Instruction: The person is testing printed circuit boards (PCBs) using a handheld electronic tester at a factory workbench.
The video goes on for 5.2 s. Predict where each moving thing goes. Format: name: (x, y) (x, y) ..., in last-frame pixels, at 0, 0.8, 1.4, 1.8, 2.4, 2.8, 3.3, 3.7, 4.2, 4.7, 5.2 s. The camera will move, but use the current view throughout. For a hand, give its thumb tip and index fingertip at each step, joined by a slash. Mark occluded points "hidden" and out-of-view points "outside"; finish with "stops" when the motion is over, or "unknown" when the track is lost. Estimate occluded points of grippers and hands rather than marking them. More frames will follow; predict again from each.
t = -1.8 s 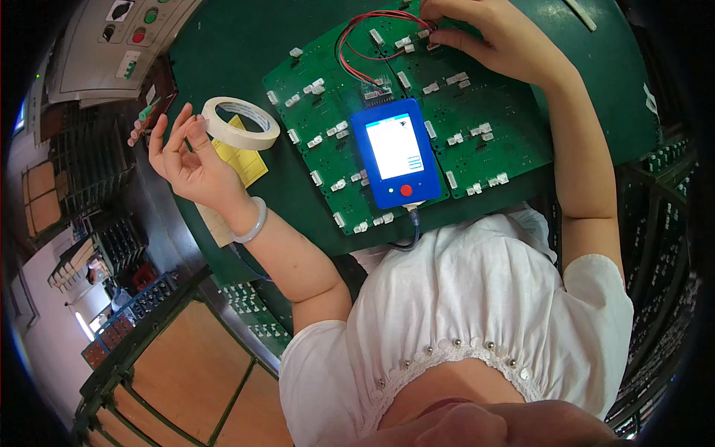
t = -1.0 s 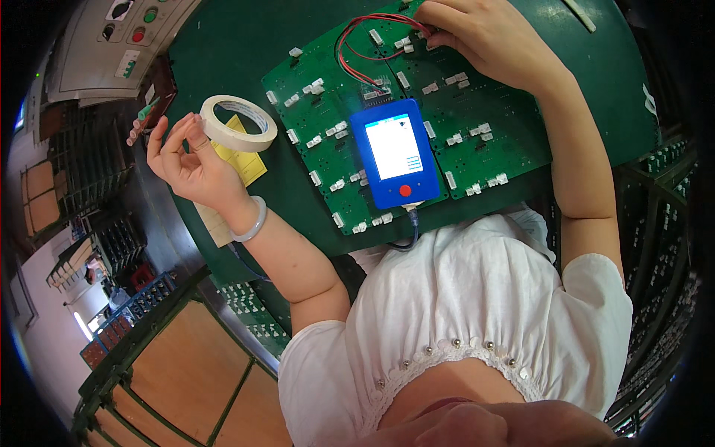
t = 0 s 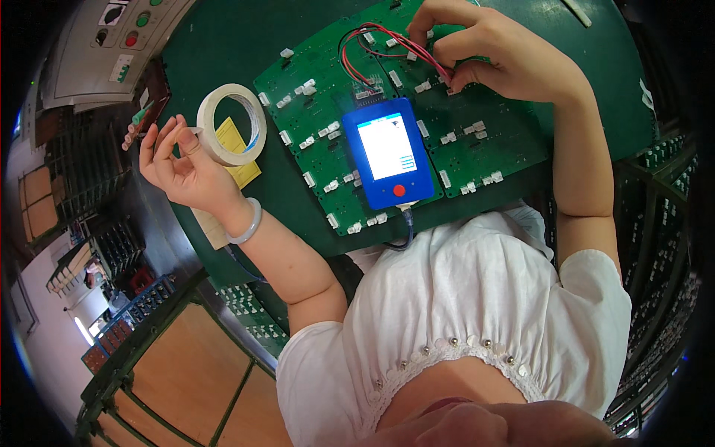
left hand: (188, 125)/(179, 126) (187, 131)/(185, 128) (181, 137)/(178, 130) (184, 132)/(172, 134) (193, 126)/(172, 134) (192, 125)/(173, 132) (192, 124)/(167, 134) (188, 126)/(164, 135) (190, 136)/(163, 131) (188, 126)/(167, 130) (178, 138)/(165, 134)
right hand: (462, 92)/(462, 79) (462, 107)/(448, 57) (453, 82)/(445, 48) (439, 70)/(435, 51) (483, 93)/(456, 67) unknown

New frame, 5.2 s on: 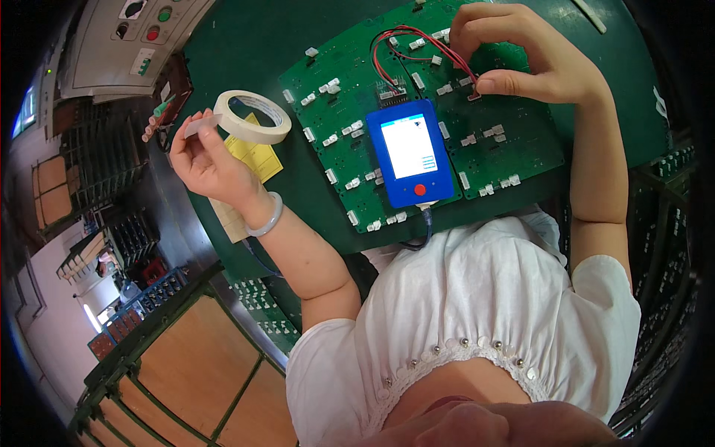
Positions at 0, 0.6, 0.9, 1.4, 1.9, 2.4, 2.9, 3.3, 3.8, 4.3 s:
white masking tape roll: (251, 116) (253, 110) (248, 114) (242, 124) (240, 128) (238, 130) (232, 134) (235, 139) (238, 137) (238, 134)
red and black test cable: (418, 31) (419, 30) (418, 31) (427, 25) (445, 42) (447, 46) (446, 48) (449, 47) (450, 43) (452, 54)
left hand: (203, 126)/(190, 122) (216, 114)/(192, 115) (216, 114)/(194, 113) (210, 111)/(190, 112) (205, 114)/(202, 112) (206, 115)/(201, 113) (203, 118)/(196, 117) (208, 115)/(199, 113) (210, 113)/(201, 112) (217, 110)/(207, 109)
right hand: (508, 113)/(486, 79) (490, 98)/(493, 75) (487, 94)/(490, 80) (485, 92)/(483, 71) (518, 132)/(513, 116) (522, 143)/(513, 126) (519, 147)/(512, 130) (524, 144)/(517, 131) (515, 147)/(511, 139) (534, 179)/(523, 116)

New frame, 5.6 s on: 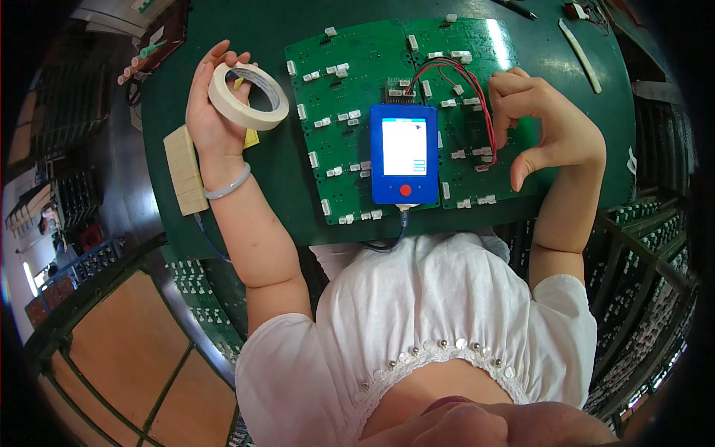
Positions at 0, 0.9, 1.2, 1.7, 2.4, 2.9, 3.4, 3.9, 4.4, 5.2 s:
white masking tape roll: (248, 95) (254, 68) stops
blue handheld tester: (404, 154) (404, 154) (404, 154) (404, 154) (409, 153) (403, 149) (258, 209) (221, 225) (234, 224) (234, 224)
red and black test cable: (464, 69) (464, 69) (464, 69) (464, 69) (464, 69) (452, 67) (312, 90) (204, 137) (226, 133) (226, 133)
green circuit board: (467, 111) (467, 111) (467, 111) (467, 111) (467, 111) (467, 111) (467, 111) (467, 111) (474, 93) (493, 89)
green circuit board: (349, 120) (349, 120) (349, 120) (349, 120) (349, 120) (349, 120) (349, 120) (349, 120) (385, 132) (373, 124)
left hand: (206, 66)/(225, 45) (229, 70)/(214, 54) (234, 68)/(228, 56) (220, 66)/(210, 52) (426, 177)/(381, 131) (422, 165)/(383, 118) (300, 196)/(219, 192) (247, 203)/(201, 207) (336, 175)/(330, 143) (295, 161)/(293, 134)
right hand: (518, 200)/(514, 138) (570, 365)/(549, 396) outside outside (516, 172)/(522, 157) (478, 151)/(485, 142) (387, 182)/(387, 165) (493, 186)/(497, 179) (533, 176)/(528, 148) (547, 178)/(547, 137)

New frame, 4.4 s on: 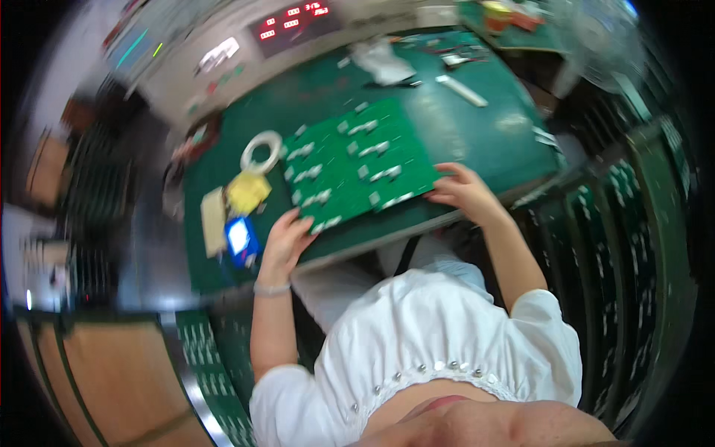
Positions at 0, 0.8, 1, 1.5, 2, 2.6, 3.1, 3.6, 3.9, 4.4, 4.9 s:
green circuit board: (388, 153) (389, 141) (513, 111) hidden hidden hidden hidden hidden hidden hidden hidden
green circuit board: (324, 174) (318, 173) (346, 133) (554, 84) (534, 118) (557, 98) (624, 136) hidden hidden hidden hidden
left hand: (309, 221)/(306, 208) (282, 212)/(281, 198) (293, 192)/(293, 167) (477, 122)/(482, 90) (458, 148)/(462, 122) (504, 160)/(490, 121) (590, 168)/(579, 135) (527, 186)/(535, 179) (529, 189)/(536, 182) (520, 191)/(526, 185) (502, 194)/(509, 186)
right hand: (439, 181)/(434, 170) (434, 168)/(431, 149) (570, 188)/(563, 156) unknown

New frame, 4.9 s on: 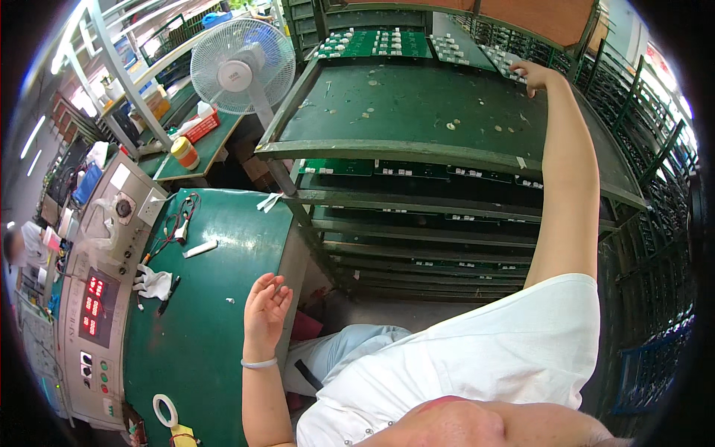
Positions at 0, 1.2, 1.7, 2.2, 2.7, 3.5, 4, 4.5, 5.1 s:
left hand: (271, 286)/(272, 275) (261, 389)/(221, 353) (245, 421)/(216, 405) (237, 411)/(211, 402) (242, 415)/(209, 400) (243, 418)/(209, 399) (245, 419)/(209, 400) (250, 419)/(208, 403) (252, 420)/(208, 403)

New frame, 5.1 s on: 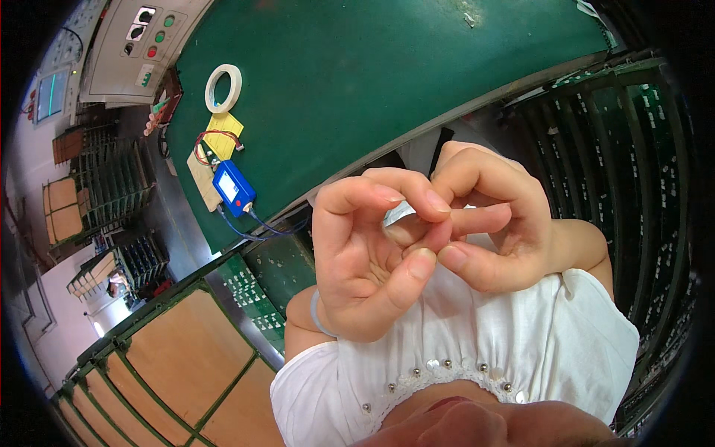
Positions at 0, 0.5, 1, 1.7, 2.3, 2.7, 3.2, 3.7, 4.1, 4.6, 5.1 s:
left hand: (422, 261)/(377, 191) (417, 268)/(366, 182) (424, 252)/(371, 184) (419, 267)/(367, 193) (421, 267)/(363, 198) (424, 264)/(369, 199) (423, 268)/(380, 198) (425, 266)/(379, 198) (433, 267)/(371, 210) stops
right hand: (449, 261)/(434, 212) (441, 252)/(427, 212) (435, 247)/(421, 215) (437, 246)/(427, 212) (434, 249)/(422, 219) (433, 252)/(425, 220) (444, 244)/(430, 213) (444, 244)/(430, 212) (435, 252)/(427, 221) stops

